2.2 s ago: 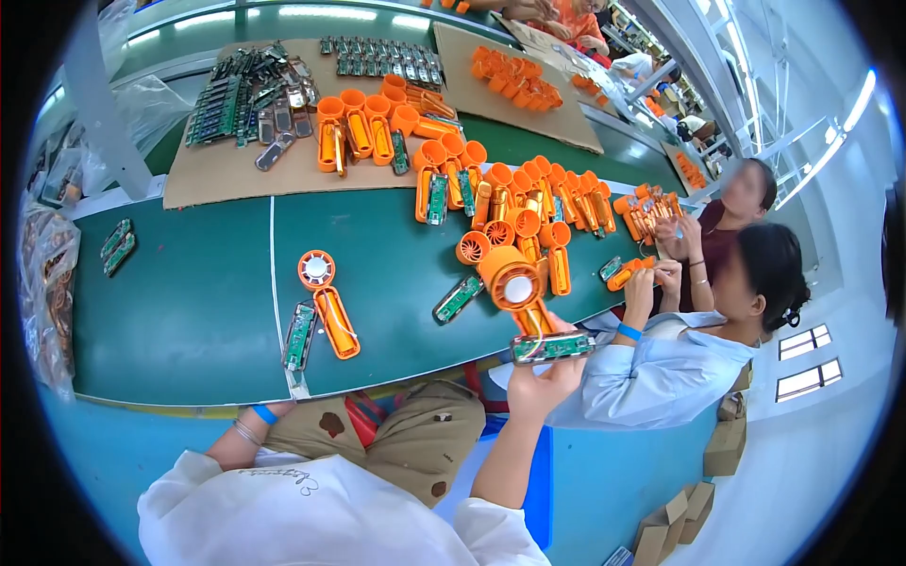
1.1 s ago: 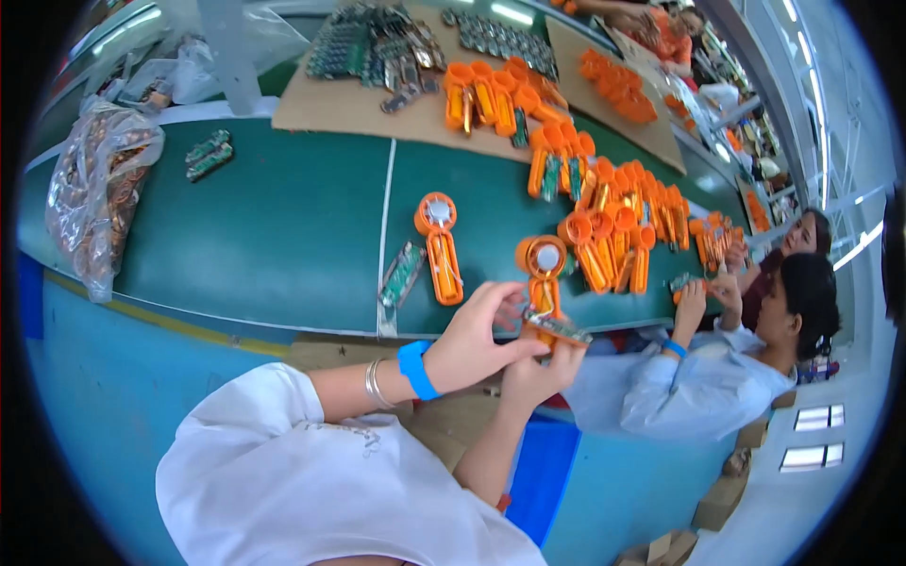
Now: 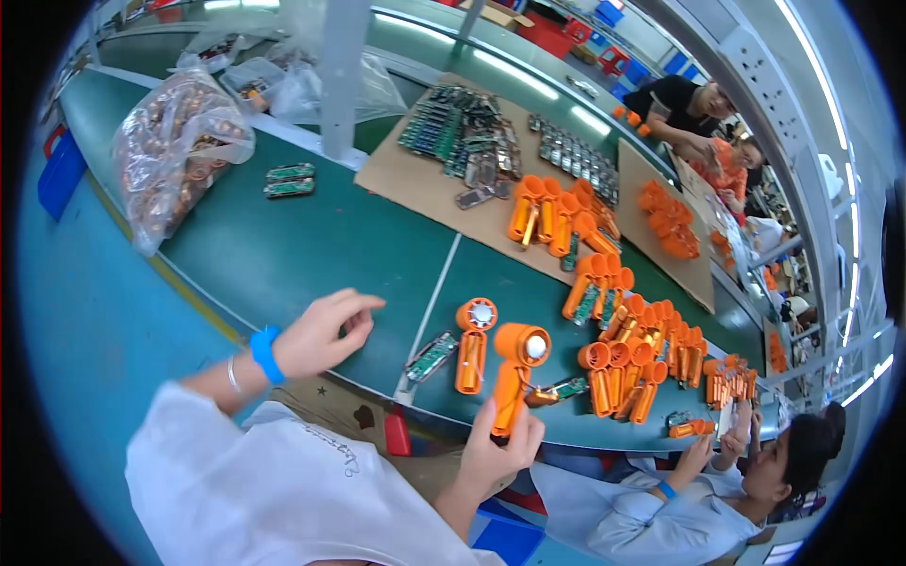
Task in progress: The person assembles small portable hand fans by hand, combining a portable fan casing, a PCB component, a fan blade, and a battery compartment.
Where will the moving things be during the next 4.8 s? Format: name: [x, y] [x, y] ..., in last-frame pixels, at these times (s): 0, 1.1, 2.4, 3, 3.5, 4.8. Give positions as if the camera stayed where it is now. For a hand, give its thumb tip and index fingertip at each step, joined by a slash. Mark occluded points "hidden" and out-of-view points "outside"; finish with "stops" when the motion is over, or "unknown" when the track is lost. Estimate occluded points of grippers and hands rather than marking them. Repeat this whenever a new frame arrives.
orange hand fan casing: [512, 375] [371, 319] [367, 314] [366, 318] stops
green PCB on gold cover: [535, 399] [394, 343] [342, 335] [337, 342] stops
left hand: [365, 329]/[381, 309] [362, 340]/[361, 307] [342, 342]/[362, 301] [346, 341]/[362, 315] [347, 342]/[362, 321] [339, 334]/[356, 304]
right hand: [492, 405]/[516, 398] [392, 360]/[405, 344] [367, 328]/[368, 322] [361, 327]/[362, 325] [360, 333]/[360, 330] [368, 319]/[370, 312]

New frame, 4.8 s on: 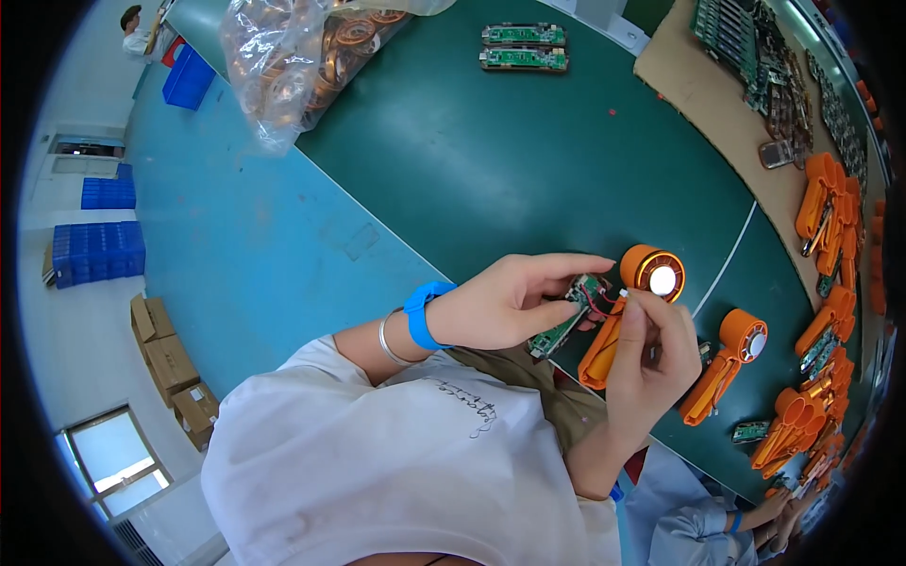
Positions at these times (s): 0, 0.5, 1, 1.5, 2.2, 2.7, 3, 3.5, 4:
orange hand fan casing: [627, 311] [636, 298] [636, 295] [637, 295] [627, 291] [626, 283] stops
left hand: [578, 314]/[611, 268] [568, 334]/[605, 270] [582, 341]/[616, 291] [585, 334]/[612, 294] [562, 308]/[597, 249] [560, 323]/[598, 275] [570, 319]/[599, 282] [570, 309]/[596, 276] [569, 302]/[594, 267]
right hand: [626, 305]/[634, 296] [595, 317]/[605, 305] [610, 328]/[616, 322] [607, 325]/[611, 316] [605, 322]/[623, 306] [595, 314]/[608, 299] [602, 310]/[607, 297] [606, 299]/[608, 295] [606, 305]/[606, 290]

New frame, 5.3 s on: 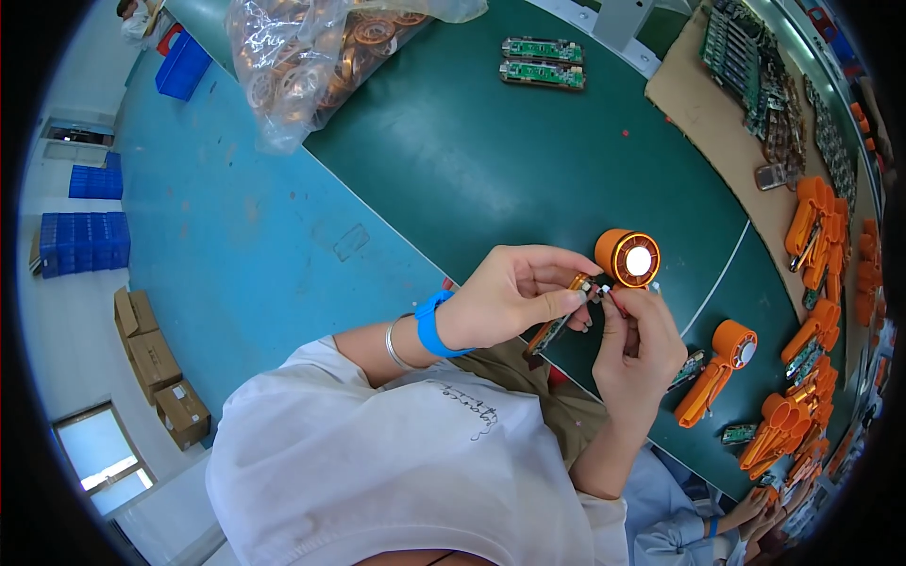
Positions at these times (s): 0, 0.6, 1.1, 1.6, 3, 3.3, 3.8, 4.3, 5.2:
orange hand fan casing: [626, 283] [624, 282] [623, 280] [623, 280] [654, 300] [654, 300] [656, 296] [638, 278] [606, 265]
green PCB on gold cover: [558, 314] [574, 289] [582, 285] [582, 284] [544, 73] [545, 106] [539, 114] stops
left hand: [577, 299]/[599, 271] [586, 286]/[597, 275] [586, 286]/[593, 262] [581, 283]/[589, 259] [554, 84]/[567, 56] [565, 107]/[571, 95] [622, 283]/[622, 270] [607, 288]/[609, 286] [589, 296]/[563, 307]
right hand: [612, 302]/[616, 296] [606, 303]/[614, 293] [605, 305]/[611, 291] [609, 295]/[613, 290] [664, 335]/[697, 317] [666, 337]/[684, 324] [633, 319]/[646, 308] [614, 304]/[625, 296] [587, 315]/[592, 307]

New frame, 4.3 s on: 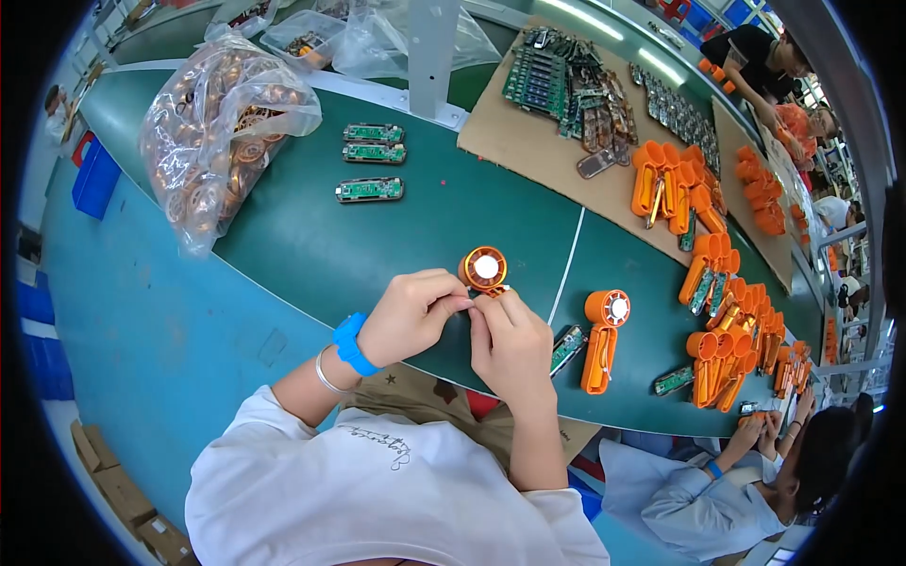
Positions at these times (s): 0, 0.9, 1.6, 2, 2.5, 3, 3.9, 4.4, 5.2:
orange hand fan casing: [487, 287] [459, 287] [473, 298] [501, 310] [482, 303] [474, 309] stops
left hand: [463, 303]/[465, 301] [451, 314]/[435, 330] [461, 328]/[456, 339] [481, 337]/[477, 353] [456, 337]/[466, 344] [455, 338]/[454, 351] [454, 337]/[459, 357] [455, 338]/[459, 357] [451, 343]/[443, 345]
right hand: [476, 314]/[481, 304] [459, 331]/[461, 324] [487, 336]/[477, 319] [510, 338]/[485, 312] [489, 339]/[480, 325] [484, 347]/[478, 336] stops

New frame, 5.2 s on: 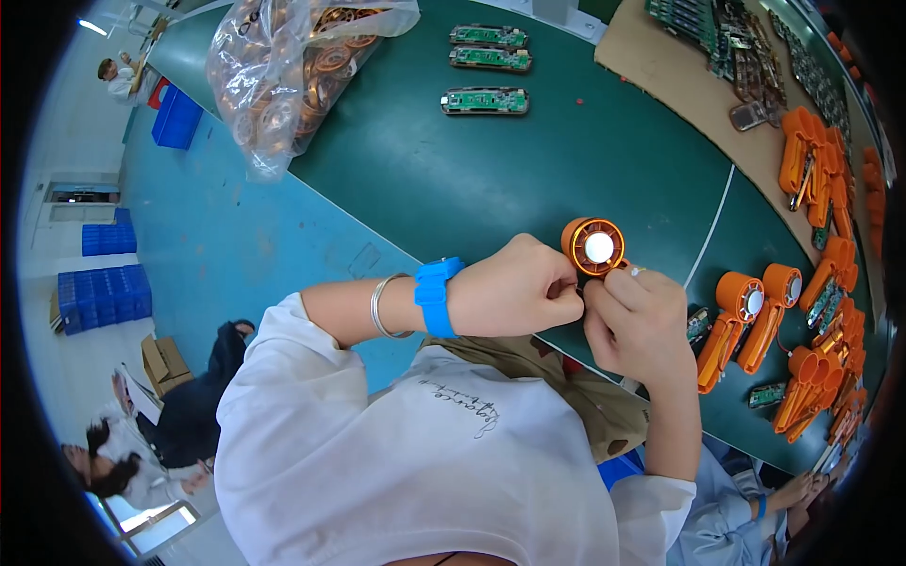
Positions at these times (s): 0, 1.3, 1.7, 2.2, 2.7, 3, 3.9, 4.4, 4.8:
orange hand fan casing: [596, 269] [614, 265] [611, 266] [610, 265] [610, 266] [610, 266] [645, 266] [629, 258] [646, 260]
left hand: [564, 303]/[553, 302] [577, 298]/[592, 281] [576, 292]/[590, 280] [575, 289]/[590, 273] [573, 292]/[586, 277] [575, 290]/[587, 275] [553, 261]/[565, 267] [469, 270]/[480, 278] [375, 273]/[373, 278]
right hand: [596, 311]/[597, 298] [614, 300]/[614, 293] [612, 301]/[615, 296] [610, 300]/[612, 295] [611, 300]/[613, 295] [610, 299]/[612, 294] [631, 297]/[637, 297] [621, 285]/[628, 274] [643, 297]/[682, 274]

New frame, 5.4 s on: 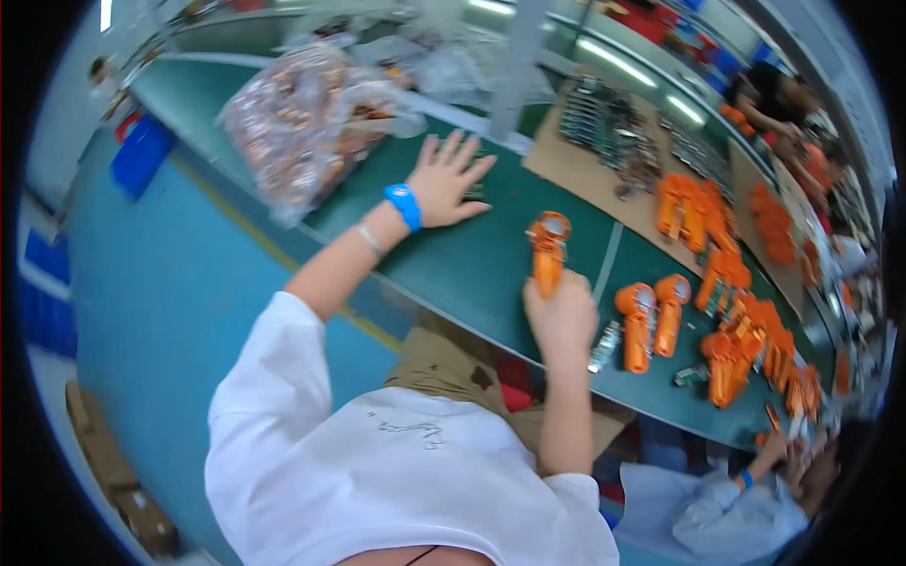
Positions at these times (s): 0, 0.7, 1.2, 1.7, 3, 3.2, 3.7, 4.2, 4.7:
orange hand fan casing: [548, 255] [543, 246] [532, 234] [542, 257] [561, 282] [561, 282] [560, 279] [542, 276] [548, 278]
green PCB on gold cover: [464, 191] [440, 167] stops
green PCB on cover plate: hidden hidden hidden hidden [517, 326] [490, 290] [497, 283] [497, 290] [505, 286]
left hand: [481, 204]/[490, 158] [527, 258]/[508, 216] [526, 263]/[520, 232] [532, 294]/[530, 252] [513, 323]/[523, 289] [484, 275]/[499, 260] [492, 266]/[508, 260] [497, 277]/[507, 262] [501, 275]/[506, 255]
right hand: [537, 282]/[559, 286] [633, 368]/[653, 361] [705, 281]/[711, 277] [675, 152]/[681, 154] [518, 366]/[528, 354] [565, 310]/[571, 301] [554, 273]/[557, 268] [532, 288]/[535, 279] [527, 288]/[530, 284]

